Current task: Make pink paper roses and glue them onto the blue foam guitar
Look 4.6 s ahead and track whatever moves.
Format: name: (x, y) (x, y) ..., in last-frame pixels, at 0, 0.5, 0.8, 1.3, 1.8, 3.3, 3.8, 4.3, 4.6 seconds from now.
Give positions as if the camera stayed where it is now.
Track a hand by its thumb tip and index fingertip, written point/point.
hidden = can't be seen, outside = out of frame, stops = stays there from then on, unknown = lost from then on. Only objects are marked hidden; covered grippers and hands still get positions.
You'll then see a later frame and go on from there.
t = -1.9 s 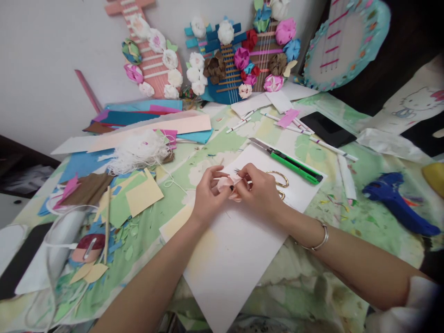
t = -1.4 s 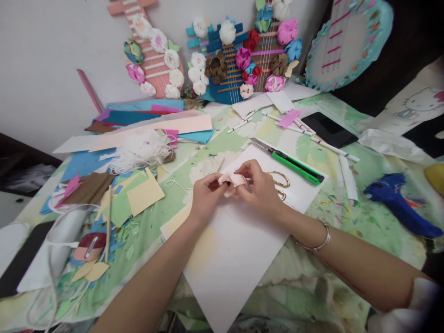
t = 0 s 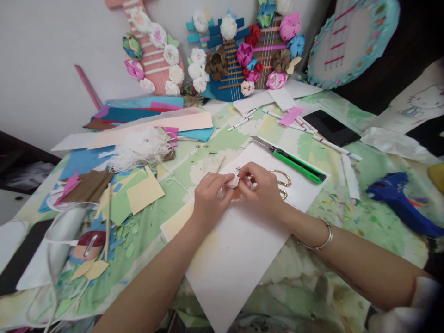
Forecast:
pale pink paper rose: (234, 186) (235, 185) (237, 184) (234, 180) (227, 181) (212, 170) (207, 164) (204, 163) (174, 187)
dark blue foam guitar with flowers: (230, 69) (230, 69) (230, 69) (230, 69) (230, 69) (230, 69) (230, 65) (227, 66) (230, 130)
left hand: (228, 186)/(236, 180) (223, 181)/(232, 178) (235, 188)/(243, 181) (238, 190)/(241, 176) (219, 171)/(228, 163) (223, 178)/(214, 158) (214, 169)/(209, 157) (216, 169)/(206, 157) (189, 195)/(168, 169)
right hand: (245, 181)/(243, 182) (242, 179)/(241, 175) (245, 179)/(243, 177) (245, 175)/(243, 174) (242, 178)/(230, 169) unknown

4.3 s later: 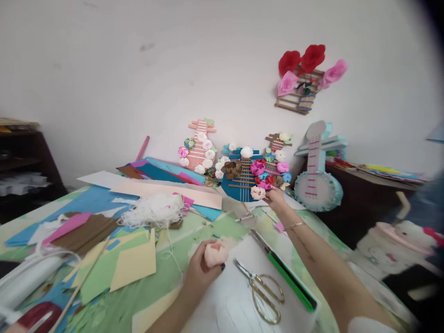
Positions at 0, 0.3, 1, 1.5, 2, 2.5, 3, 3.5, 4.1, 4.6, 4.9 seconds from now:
pale pink paper rose: (216, 253) (197, 280) outside outside outside outside outside outside outside outside outside
dark blue foam guitar with flowers: (243, 175) (239, 224) (226, 314) (222, 322) (221, 321) (220, 321) (220, 318) (220, 317) (221, 316) (219, 312) (219, 312)
left hand: (225, 265)/(218, 247) (206, 294)/(200, 259) outside outside outside outside outside outside outside outside outside
right hand: (267, 182)/(265, 181) (272, 264)/(273, 252) outside outside outside outside outside outside outside outside outside

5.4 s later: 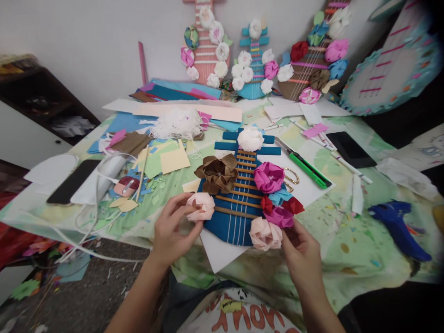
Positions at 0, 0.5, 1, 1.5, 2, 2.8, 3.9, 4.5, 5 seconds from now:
pale pink paper rose: (201, 206) (199, 205) (194, 208) (202, 214) (203, 216) (204, 219) (210, 207) (234, 193) (233, 187)
dark blue foam guitar with flowers: (243, 187) (244, 187) (245, 190) (243, 190) (243, 189) (243, 188) (244, 180) (255, 165) (271, 156)
left hand: (197, 217)/(200, 212) (195, 217)/(196, 210) (193, 219)/(193, 215) (187, 227)/(199, 213) (193, 216)/(201, 214) (200, 222)/(205, 221) (200, 207)/(208, 215) (227, 195)/(229, 199) (234, 187)/(236, 192)
right hand: (276, 227)/(276, 212) (281, 225)/(282, 211) (287, 220)/(297, 205) (286, 220)/(293, 205) (286, 221)/(293, 206) (287, 223)/(294, 210) (292, 209)/(298, 195) (299, 177)/(300, 163) (304, 192)/(308, 179)

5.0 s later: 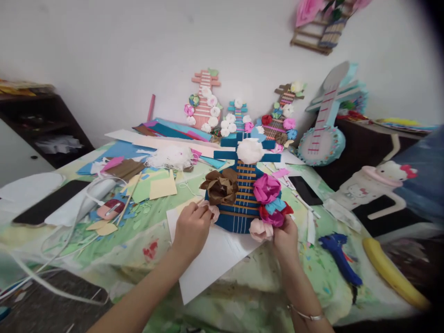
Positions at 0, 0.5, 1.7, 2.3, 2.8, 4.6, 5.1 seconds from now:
pale pink paper rose: (212, 213) (220, 210) (212, 196) (215, 196) (211, 204) hidden (209, 206)
dark blue foam guitar with flowers: (243, 191) (246, 185) (244, 186) (243, 186) (231, 193) stops
blue hot glue gun: (339, 254) (339, 254) (339, 254) (339, 254) (339, 254) (370, 263) (253, 219)
left hand: (212, 213)/(214, 218) (217, 209)/(218, 212) (206, 198)/(209, 202) (208, 198)/(212, 201) (206, 205)/(204, 210) unknown
right hand: (267, 221)/(270, 211) (264, 222)/(267, 210) (263, 218)/(269, 204) (263, 218)/(268, 204) (287, 220)/(287, 210) (356, 269)/(335, 254) (249, 224)/(244, 229)

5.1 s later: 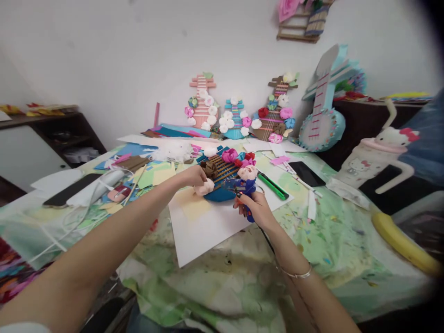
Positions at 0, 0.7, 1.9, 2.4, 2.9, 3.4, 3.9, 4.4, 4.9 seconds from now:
pale pink paper rose: (205, 187) (202, 186) (202, 186) (203, 186) (204, 186) (210, 187) (214, 188) stops
blue hot glue gun: (244, 191) (232, 185) (230, 186) (230, 186) (230, 185) (241, 185) (247, 187) (247, 191) (244, 191)
left hand: (201, 186)/(204, 187) (198, 188)/(202, 190) (201, 190)/(204, 189) (201, 190)/(205, 189) (200, 189)/(204, 190) (207, 187)/(210, 187) (212, 189)/(213, 188) stops
right hand: (240, 195)/(236, 202) (229, 192)/(234, 201) (226, 193)/(234, 203) (228, 194)/(235, 204) (227, 193)/(233, 203) (238, 191)/(240, 202) (243, 194)/(243, 205) (244, 198)/(243, 209) (240, 197)/(242, 209)

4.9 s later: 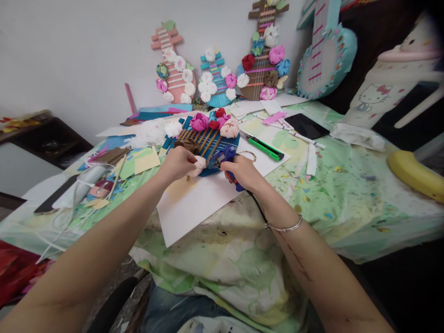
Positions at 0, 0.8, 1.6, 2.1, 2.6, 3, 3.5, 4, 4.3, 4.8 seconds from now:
pale pink paper rose: (198, 165) (197, 166) (200, 165) (201, 165) (202, 165) (202, 165) (199, 159) (196, 150) stops
blue hot glue gun: (228, 159) (227, 159) (231, 157) (233, 158) (235, 157) (243, 151) (249, 147) (252, 145) stops
left hand: (194, 167)/(197, 165) (193, 168)/(196, 166) (199, 167)/(199, 164) (200, 166)/(200, 163) (202, 166)/(200, 163) (202, 167)/(201, 164) (198, 159)/(198, 159) (186, 146)/(190, 143) (188, 165)/(187, 143) (183, 160)/(182, 157)
right hand: (222, 167)/(227, 179) (222, 166)/(226, 177) (225, 164)/(231, 177) (227, 165)/(232, 177) (230, 165)/(232, 176) (237, 157)/(237, 170) (240, 153)/(241, 167) (243, 150)/(243, 164) (242, 151)/(240, 163) (247, 146)/(242, 157)

